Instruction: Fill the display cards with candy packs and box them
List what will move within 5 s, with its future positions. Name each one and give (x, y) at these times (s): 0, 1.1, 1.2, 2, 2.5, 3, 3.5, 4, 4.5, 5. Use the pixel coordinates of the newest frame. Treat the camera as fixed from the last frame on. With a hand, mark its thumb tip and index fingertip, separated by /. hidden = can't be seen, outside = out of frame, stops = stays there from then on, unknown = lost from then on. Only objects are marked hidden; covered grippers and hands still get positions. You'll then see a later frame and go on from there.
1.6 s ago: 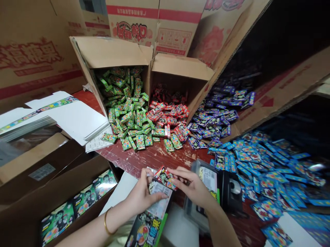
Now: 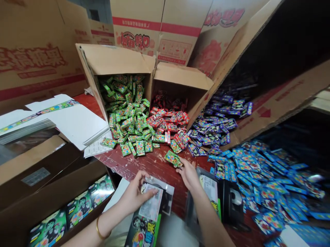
green and black display card in clear sleeve: (146, 216) (142, 231) (141, 233) (140, 228) (135, 236) (135, 236) (138, 227) (136, 229) (145, 229) (145, 229)
green candy pack: (173, 159) (160, 194) (159, 197) hidden hidden hidden hidden hidden hidden hidden
left hand: (156, 190)/(149, 180) (156, 198)/(149, 188) (156, 199)/(148, 189) (149, 196)/(145, 181) (144, 192)/(144, 189) (149, 194)/(147, 190) (147, 184)/(145, 186) (149, 189)/(144, 185) (158, 199)/(150, 184) (126, 198)/(144, 173)
right hand: (178, 159)/(176, 160) (163, 207)/(167, 198) (161, 208)/(167, 198) (161, 199)/(164, 191) (151, 195)/(151, 193) (159, 194)/(155, 192) (156, 174)/(156, 171) (160, 171)/(166, 161) (159, 186)/(159, 173) unknown

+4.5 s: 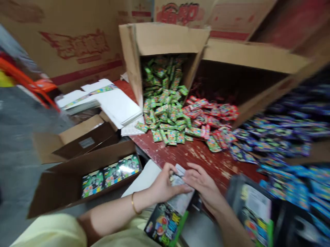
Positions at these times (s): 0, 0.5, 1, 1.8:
green and black display card in clear sleeve: (171, 212) (173, 212) (176, 213) (176, 221)
left hand: (188, 191)/(179, 175) (163, 181)/(179, 163) (183, 192)/(172, 163) (185, 193)/(178, 184)

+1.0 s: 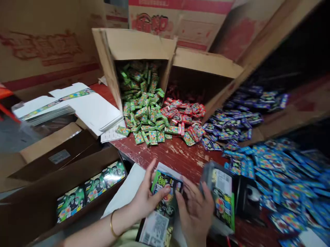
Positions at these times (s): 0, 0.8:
green and black display card in clear sleeve: (161, 209) (162, 217)
left hand: (166, 187)/(155, 162) (169, 188)/(162, 181)

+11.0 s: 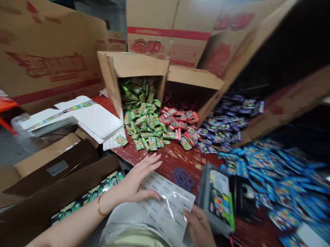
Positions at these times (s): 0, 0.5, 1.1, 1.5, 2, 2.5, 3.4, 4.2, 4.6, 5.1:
white label sheet: (166, 206) (217, 222) (210, 237) (205, 237) (201, 227) (192, 221) (178, 192) (182, 188) stops
green and black display card in clear sleeve: (221, 198) (221, 198) (221, 198) (221, 198) (221, 198) (221, 198) (221, 198) (221, 198) (221, 198) (279, 223)
left hand: (159, 197)/(165, 162) (193, 200)/(192, 174) (196, 205)/(192, 200) (187, 185)/(171, 191) (185, 184)/(173, 186) (177, 177)/(167, 180) (171, 168)/(169, 168) (229, 241)/(233, 221) (226, 242)/(234, 222) (250, 211)/(259, 194)

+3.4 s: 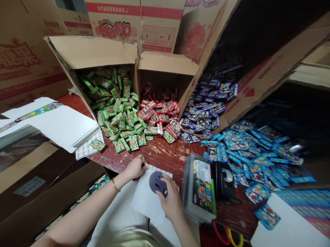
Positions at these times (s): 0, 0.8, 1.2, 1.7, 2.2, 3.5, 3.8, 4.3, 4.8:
green and black display card in clear sleeve: (203, 185) (203, 185) (203, 185) (232, 216) outside (185, 219) (194, 216) (173, 206) (168, 242)
blue candy pack: (267, 216) (267, 216) (267, 216) (267, 216) (267, 216) (267, 216) (267, 216) (278, 220) (193, 175)
left hand: (148, 167)/(147, 167) (203, 231)/(207, 209) (201, 232)/(208, 211) (215, 206)/(222, 188) (215, 227)/(205, 232) (205, 200)/(188, 203) (200, 195)/(189, 193) (174, 182)/(170, 174) (172, 202)/(174, 204)
right hand: (161, 190)/(160, 180) (200, 160)/(202, 158) (198, 169)/(201, 163) (237, 200)/(234, 203) (242, 225)/(242, 235) (196, 226)/(188, 205) (217, 212)/(206, 197) (277, 226)/(299, 212) (201, 182)/(207, 168)

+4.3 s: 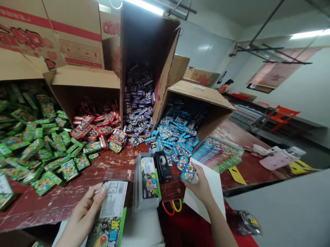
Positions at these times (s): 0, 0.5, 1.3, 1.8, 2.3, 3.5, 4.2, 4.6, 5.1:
green and black display card in clear sleeve: (110, 216) outside (97, 240) (92, 211) (94, 218) outside outside outside (83, 244)
blue candy pack: (188, 174) (123, 177) (106, 193) hidden hidden hidden hidden hidden hidden
purple candy pack: hidden (123, 144) (123, 144) (128, 140) (125, 152) outside (108, 189) (87, 198) (83, 195)
left hand: (106, 191)/(108, 184) (98, 213)/(108, 214) (84, 220)/(98, 217) (78, 202)/(83, 208) (86, 196)/(87, 199) (39, 226)/(45, 223) (87, 222)/(91, 215) (85, 208)/(94, 210) (77, 207)/(87, 207)
right hand: (183, 179)/(189, 164) (121, 177)/(129, 163) (95, 208)/(99, 202) (129, 145)/(131, 141) (130, 143)/(132, 145) (118, 246)/(119, 236) (111, 180)/(121, 167) (97, 195)/(93, 190) (96, 195)/(100, 192)

